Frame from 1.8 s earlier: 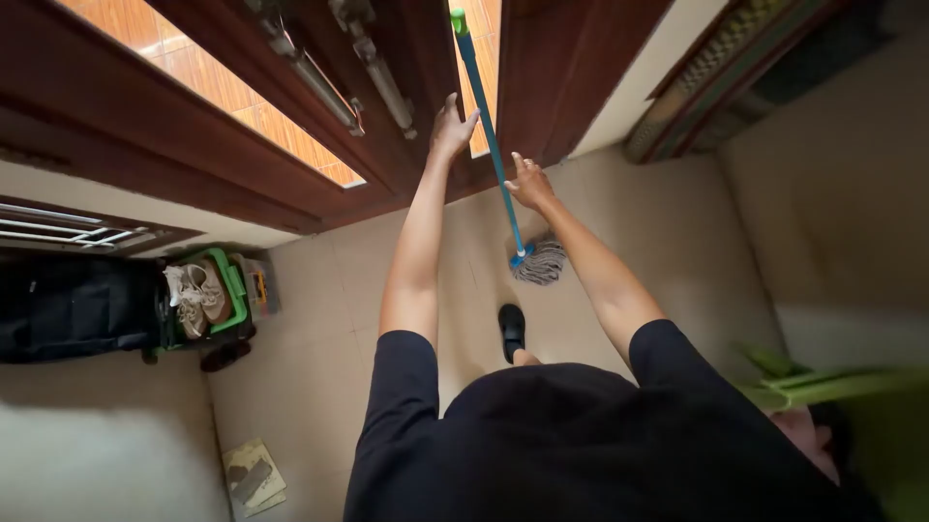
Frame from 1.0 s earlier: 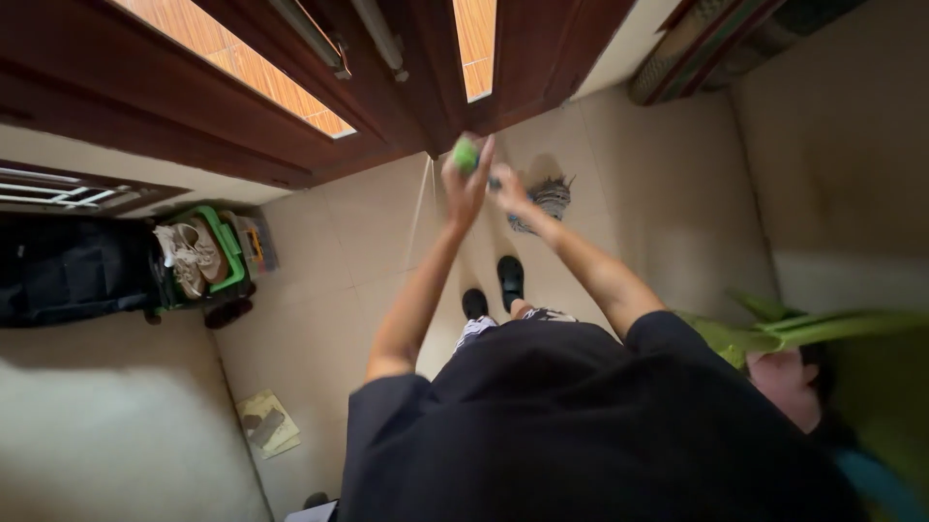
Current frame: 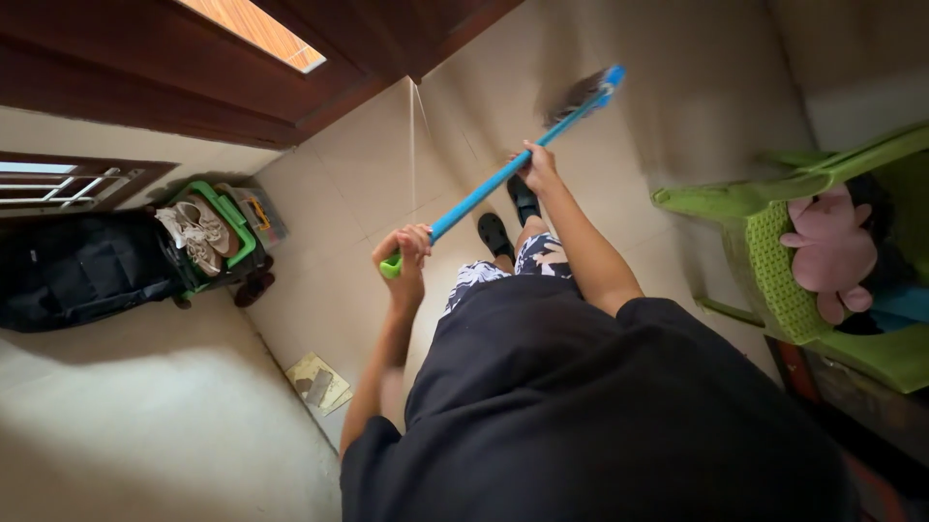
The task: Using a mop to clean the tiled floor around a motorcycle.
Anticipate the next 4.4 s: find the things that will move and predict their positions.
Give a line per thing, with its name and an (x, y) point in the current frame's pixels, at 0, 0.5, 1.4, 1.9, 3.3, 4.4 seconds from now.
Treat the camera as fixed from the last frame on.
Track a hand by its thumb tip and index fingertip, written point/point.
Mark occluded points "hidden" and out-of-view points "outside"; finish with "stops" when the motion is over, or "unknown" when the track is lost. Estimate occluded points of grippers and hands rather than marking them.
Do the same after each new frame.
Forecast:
string mop with blue handle: (534, 148) (508, 163) (558, 110) (678, 41) (532, 105) (619, 63)
left hand: (405, 232)/(419, 256) (432, 267)/(436, 269) (489, 198)/(485, 179) (630, 95)/(621, 79) (487, 171)/(468, 177) (569, 138)/(551, 141)
right hand: (526, 140)/(525, 144) (484, 188)/(490, 178) (517, 146)/(517, 147) (642, 67)/(644, 71) (489, 161)/(489, 162) (595, 94)/(614, 99)

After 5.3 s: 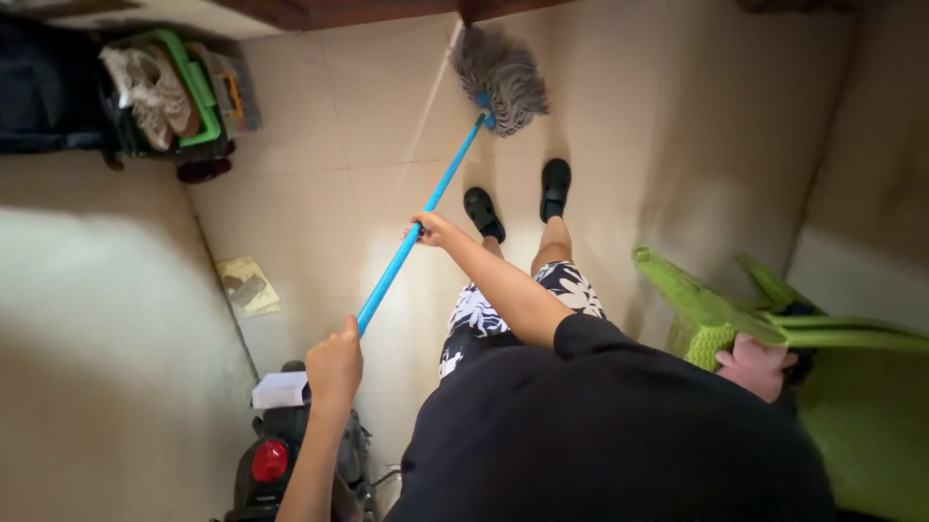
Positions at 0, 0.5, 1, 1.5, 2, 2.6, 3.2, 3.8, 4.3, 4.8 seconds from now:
string mop with blue handle: (443, 186) (607, 152) (735, 177) (601, 140) (401, 193) (399, 180) (648, 161) (742, 177) (550, 146) (376, 174)
left hand: (349, 338)/(349, 330) (500, 234)/(495, 229) (641, 221)/(644, 216) (503, 242)/(495, 230) (340, 333)/(326, 334) (307, 301)/(291, 298) (575, 195)/(557, 191) (679, 198)/(677, 197) (399, 258)/(407, 261) (325, 323)/(331, 325)
right hand: (410, 220)/(411, 222) (548, 167)/(550, 168) (679, 177)/(679, 182) (548, 162)/(547, 165) (399, 214)/(402, 217) (392, 199)/(395, 202) (609, 162)/(605, 166) (672, 184)/(673, 187) (498, 177)/(500, 179) (373, 203)/(373, 207)

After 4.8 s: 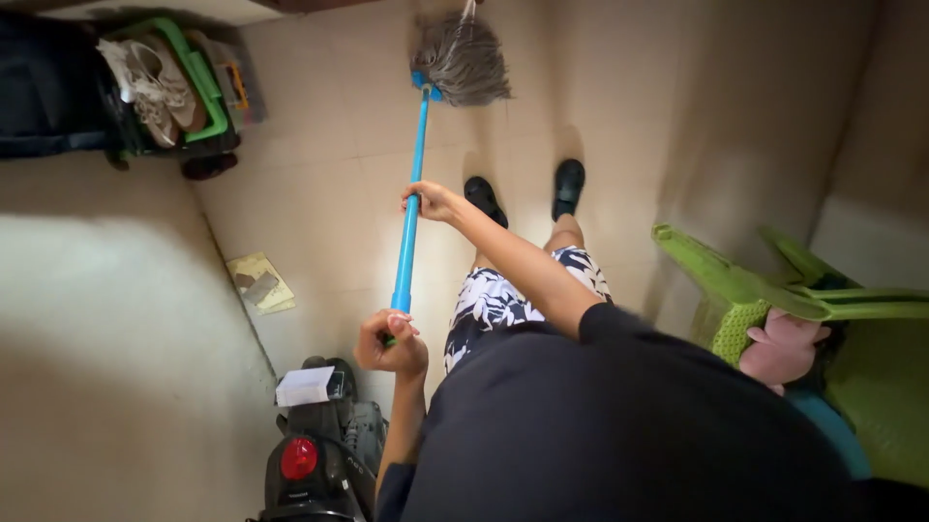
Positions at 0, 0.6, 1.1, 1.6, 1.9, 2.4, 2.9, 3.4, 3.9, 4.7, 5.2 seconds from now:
string mop with blue handle: (418, 162) (552, 116) (791, 123) (825, 174) (739, 142) (699, 105) (795, 169) (851, 217) (700, 153) (483, 151) (659, 194)
left hand: (394, 315)/(396, 317) (460, 231)/(458, 252) (802, 135)/(756, 144) (891, 145)/(851, 154) (680, 174)/(663, 201) (684, 209)/(671, 254) (779, 179)/(753, 198) (924, 214)/(888, 216) (624, 182)/(613, 214) (371, 289)/(372, 316) (595, 229)/(574, 254)
right hand: (405, 191)/(404, 195) (486, 141)/(488, 143) (696, 124)/(696, 127) (739, 166)/(740, 170) (634, 145)/(633, 151) (581, 125)/(582, 133) (700, 160)/(700, 163) (767, 201)/(763, 206) (613, 156)/(609, 162) (427, 176)/(428, 178) (582, 182)/(579, 188)

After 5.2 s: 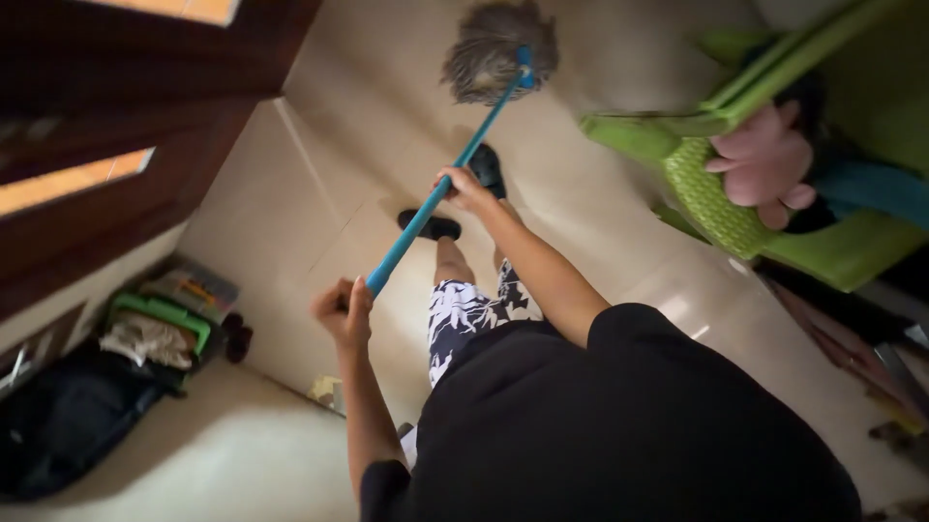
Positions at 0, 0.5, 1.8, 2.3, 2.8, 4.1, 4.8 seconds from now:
string mop with blue handle: (467, 152) (612, 97) (274, 359) (293, 333) (448, 218) (245, 329) (300, 303)
left hand: (359, 277)/(360, 307) (556, 119)/(534, 148) (298, 497)/(322, 505) (258, 491)/(283, 502) (353, 318)/(364, 334) (230, 483)/(240, 476) (270, 453)/(271, 481)
right hand: (440, 171)/(442, 177) (574, 103)/(580, 106) (320, 340)/(321, 336) (326, 314)/(330, 313) (448, 196)/(453, 198) (284, 304)/(286, 307) (328, 277)/(331, 280)

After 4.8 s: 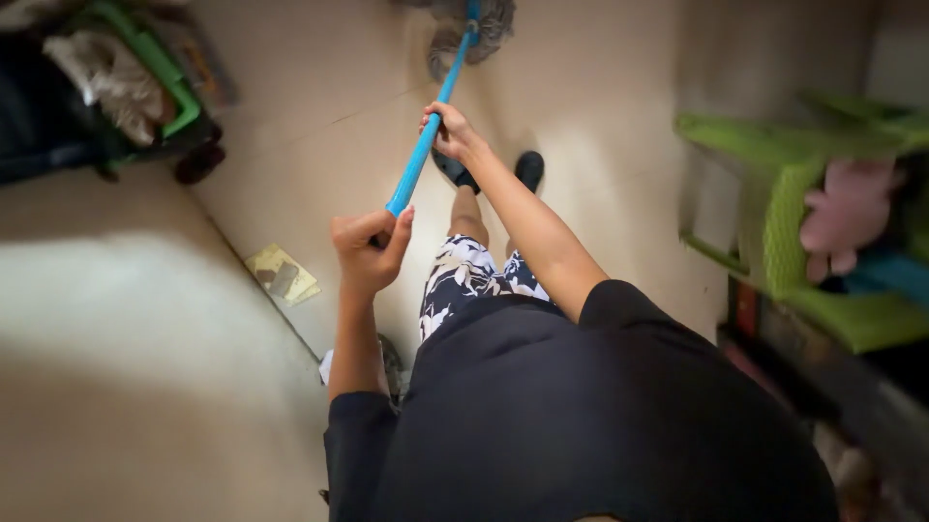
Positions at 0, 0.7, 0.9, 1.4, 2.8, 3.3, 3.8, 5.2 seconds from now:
string mop with blue handle: (446, 90) (663, 157) (607, 147) (359, 102) (621, 192) (491, 149) (274, 166) (624, 136)
left hand: (409, 207)/(387, 244) (644, 211)/(611, 233) (550, 212)/(527, 244) (290, 239)/(306, 269) (569, 207)/(552, 236) (377, 248)/(389, 272) (177, 322)/(204, 341) (587, 154)/(571, 181)
right hand: (427, 108)/(430, 113) (613, 151)/(617, 157) (562, 146)/(563, 150) (357, 122)/(362, 127) (573, 171)/(574, 175) (452, 153)/(454, 159) (296, 182)/(299, 182) (590, 126)/(593, 130)

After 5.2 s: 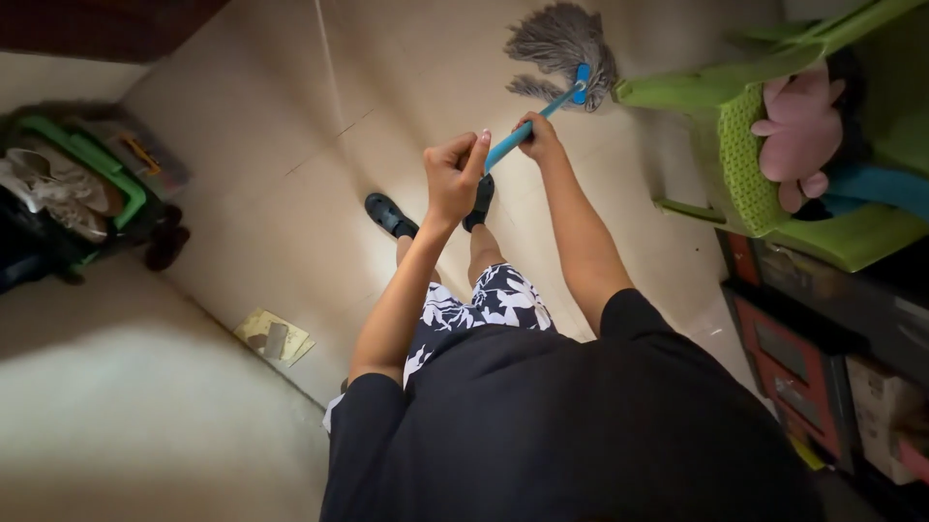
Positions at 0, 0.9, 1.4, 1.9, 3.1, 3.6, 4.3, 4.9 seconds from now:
string mop with blue handle: (543, 115) (216, 186) (113, 268) (165, 210) (430, 136) (216, 245) (124, 301) (317, 194)
left hand: (484, 133)/(479, 164) (132, 347)/(165, 375) (75, 416)/(113, 435) (62, 362)/(86, 402) (332, 200)/(343, 230) (139, 403)/(172, 419) (52, 439)/(83, 466) (235, 315)/(240, 335)
right hand: (522, 116)/(526, 120) (263, 195)/(268, 192) (189, 267)/(193, 266) (224, 215)/(230, 216) (439, 141)/(442, 143) (272, 233)/(277, 234) (195, 283)/(201, 282) (344, 191)/(349, 194)

